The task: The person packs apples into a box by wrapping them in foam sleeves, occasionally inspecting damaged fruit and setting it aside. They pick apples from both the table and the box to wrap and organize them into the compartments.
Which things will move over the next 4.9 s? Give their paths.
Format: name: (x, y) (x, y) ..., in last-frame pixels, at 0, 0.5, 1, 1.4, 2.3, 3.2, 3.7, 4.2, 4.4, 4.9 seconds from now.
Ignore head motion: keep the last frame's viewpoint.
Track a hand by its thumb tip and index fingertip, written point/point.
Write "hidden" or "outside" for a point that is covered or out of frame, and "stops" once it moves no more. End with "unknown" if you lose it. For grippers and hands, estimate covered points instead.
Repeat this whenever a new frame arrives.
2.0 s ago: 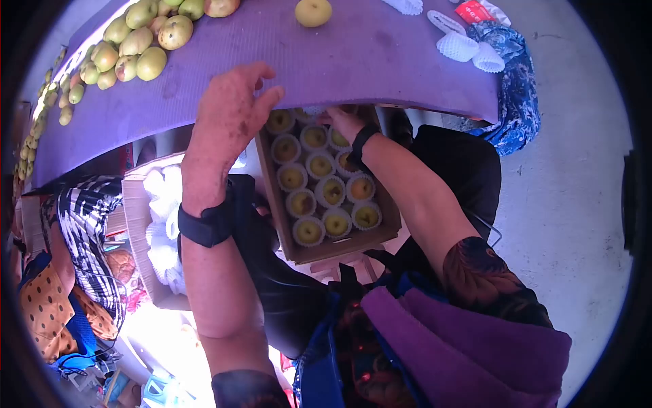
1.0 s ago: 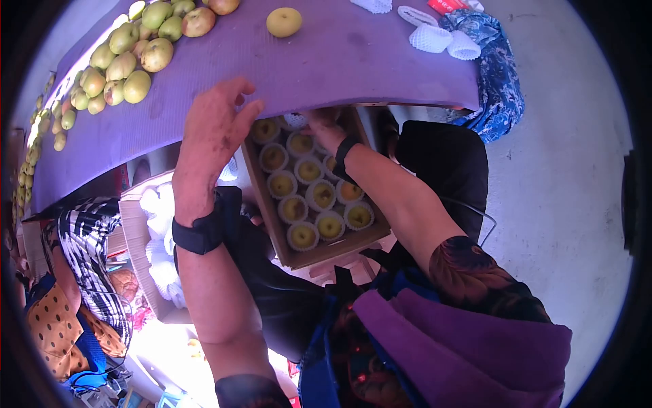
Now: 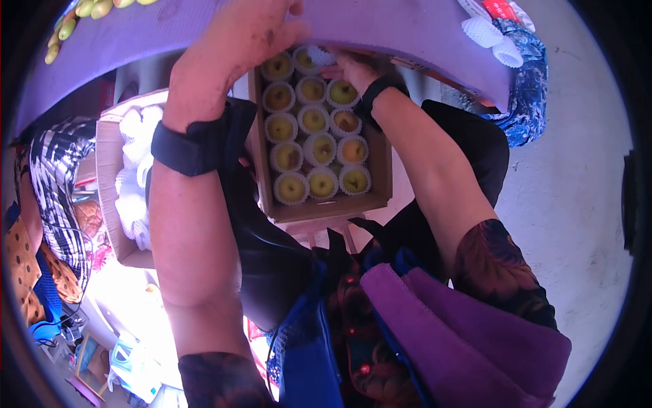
red-yellow apple in white foam sleeve: (322, 55) (324, 55) (318, 53) (314, 53) (316, 132) (328, 125) (333, 131) (345, 134) (350, 135) (364, 141)
left hand: (305, 24)/(294, 9) (298, 26)/(288, 8) (313, 5)/outside (328, 18)/(316, 15) (305, 100)/(310, 104) (328, 111)/(321, 95) (334, 137)/(333, 101) (341, 155)/(349, 102) (344, 158)/(352, 104) (368, 169)/(375, 114)
right hand: (326, 38)/(328, 41) (326, 46)/(336, 41) (320, 50)/(332, 41) (315, 49)/(329, 37) (323, 156)/(335, 121) (339, 138)/(340, 103) (349, 134)/(344, 110) (361, 135)/(357, 109) (367, 141)/(362, 110) (373, 156)/(372, 113)

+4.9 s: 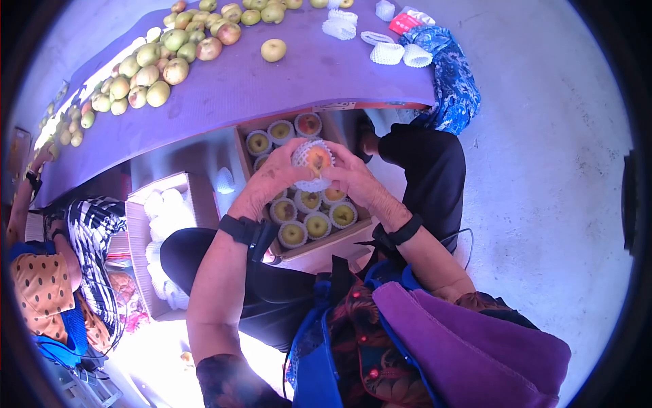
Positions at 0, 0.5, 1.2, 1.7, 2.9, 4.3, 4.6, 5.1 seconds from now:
red-yellow apple in white foam sleeve: (314, 164) (320, 165) (319, 173) (314, 178) (286, 152) (253, 140) stops
left hand: (315, 175)/(315, 145) (317, 167)/(319, 147) (297, 151)/(311, 154) (312, 165)/(314, 157) (347, 196)/(347, 178) (333, 196)/(338, 170) stops
right hand: (323, 171)/(319, 148) (322, 194)/(322, 144) (315, 196)/(320, 147) (309, 205)/(314, 154) (287, 168)/(287, 139) (253, 147)/(247, 123) stops

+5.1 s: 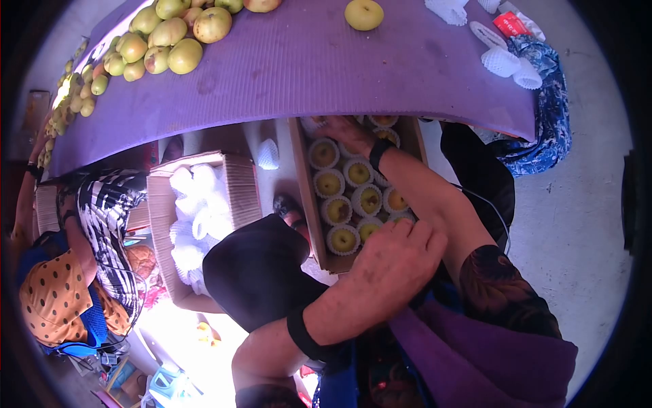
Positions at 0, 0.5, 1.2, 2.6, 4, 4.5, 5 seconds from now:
left hand: (421, 261)/(435, 239) (424, 253)/(431, 236) (412, 254)/(423, 235) (409, 252)/(424, 233) (412, 243)/(425, 224) (406, 245)/(418, 222) (410, 241)/(419, 222)
right hand: (316, 137)/(310, 101) (319, 133)/(309, 100) (320, 126)/(313, 100) (316, 121)/(316, 98) (320, 126)/(322, 100) stops

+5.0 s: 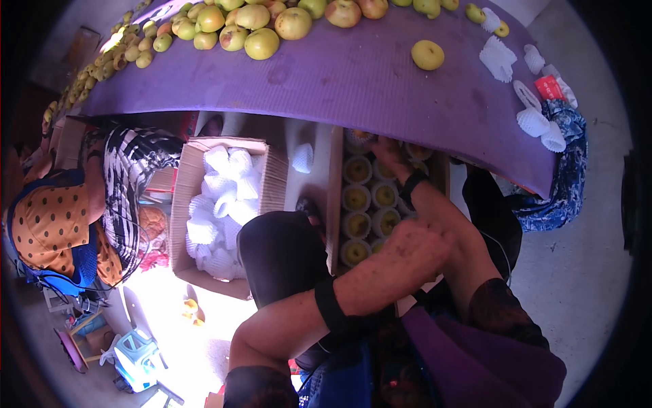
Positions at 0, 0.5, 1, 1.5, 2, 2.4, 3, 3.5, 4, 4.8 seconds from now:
white foam net sleeve: (533, 122) (533, 122) (533, 122) (533, 122) (533, 122) (533, 122) (528, 119) (497, 135) (441, 184) (417, 204)
left hand: (425, 261)/(437, 245) (410, 254)/(406, 244) (403, 249)/(399, 241) (415, 271)/(413, 261) (424, 282)/(419, 267) (440, 272)/(436, 254) (442, 245)/(444, 226) (452, 198)/(455, 175) (434, 178)/(432, 156) (417, 204)/(408, 191)
right hand: (362, 145)/(368, 121) (395, 210)/(388, 190) (391, 289)/(390, 273) (376, 285)/(375, 263) (383, 285)/(379, 271) (419, 272)/(420, 258) (529, 142)/(530, 131) (528, 146)/(524, 136) (460, 199)/(458, 173) (461, 92)/(460, 82)

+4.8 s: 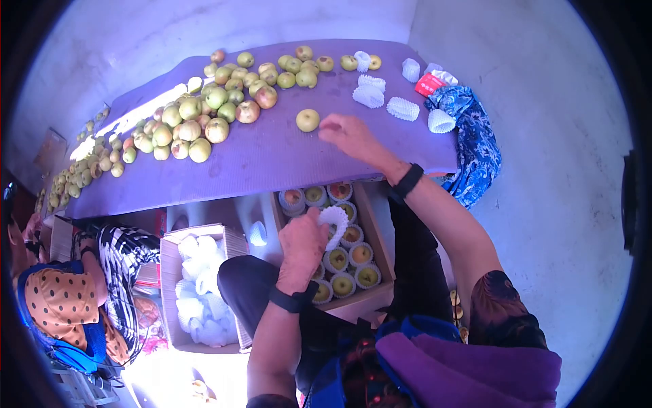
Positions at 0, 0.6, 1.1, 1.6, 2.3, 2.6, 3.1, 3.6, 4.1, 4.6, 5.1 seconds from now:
yellow apple: (308, 120) (308, 121) (308, 125) (327, 164) (344, 215) (345, 216) (343, 212) (340, 210) (342, 210) (344, 211) (355, 233)
white foam net sleeve: (332, 226) (354, 252) (355, 250) (325, 212) (332, 213) (340, 215) (340, 214) (338, 212) (339, 212) (344, 214) (356, 233)
left hand: (324, 224)/(314, 218) (342, 248)/(337, 245) (343, 245)/(339, 241) (318, 212)/(305, 203) (324, 206)/(317, 204) (329, 206)/(322, 206) (344, 211)/(338, 199) (340, 207)/(337, 193) (342, 209)/(336, 194) (342, 210)/(336, 192) (359, 241)/(339, 214)
right hand: (322, 137)/(323, 130) (304, 114)/(310, 102) (304, 124)/(310, 116) (331, 164)/(322, 149) (349, 220)/(342, 205) (347, 221)/(345, 203) (348, 216)/(344, 194) (360, 205)/(351, 197) (360, 205)/(353, 194) (348, 219)/(346, 205) (357, 235)/(354, 226)

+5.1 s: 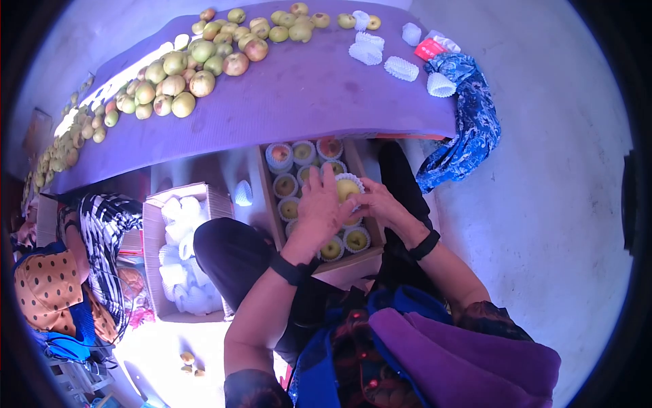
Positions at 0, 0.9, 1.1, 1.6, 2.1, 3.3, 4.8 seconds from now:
yellow apple: (346, 191) (305, 151) stops
white foam net sleeve: (347, 192) (305, 155) (302, 156) (300, 154) (301, 153) stops
left hand: (351, 199)/(330, 170) (354, 247)/(356, 222) (352, 248)/(354, 219) (348, 248)/(349, 220) (346, 243)/(346, 217) (337, 230)/(331, 216) (326, 229)/(321, 219)
right hand: (348, 194)/(345, 184) (308, 147)/(312, 141) (307, 145)/(312, 139) (302, 143)/(310, 137) (298, 141)/(306, 136) (326, 173)/(324, 160) (286, 133)/(272, 121)

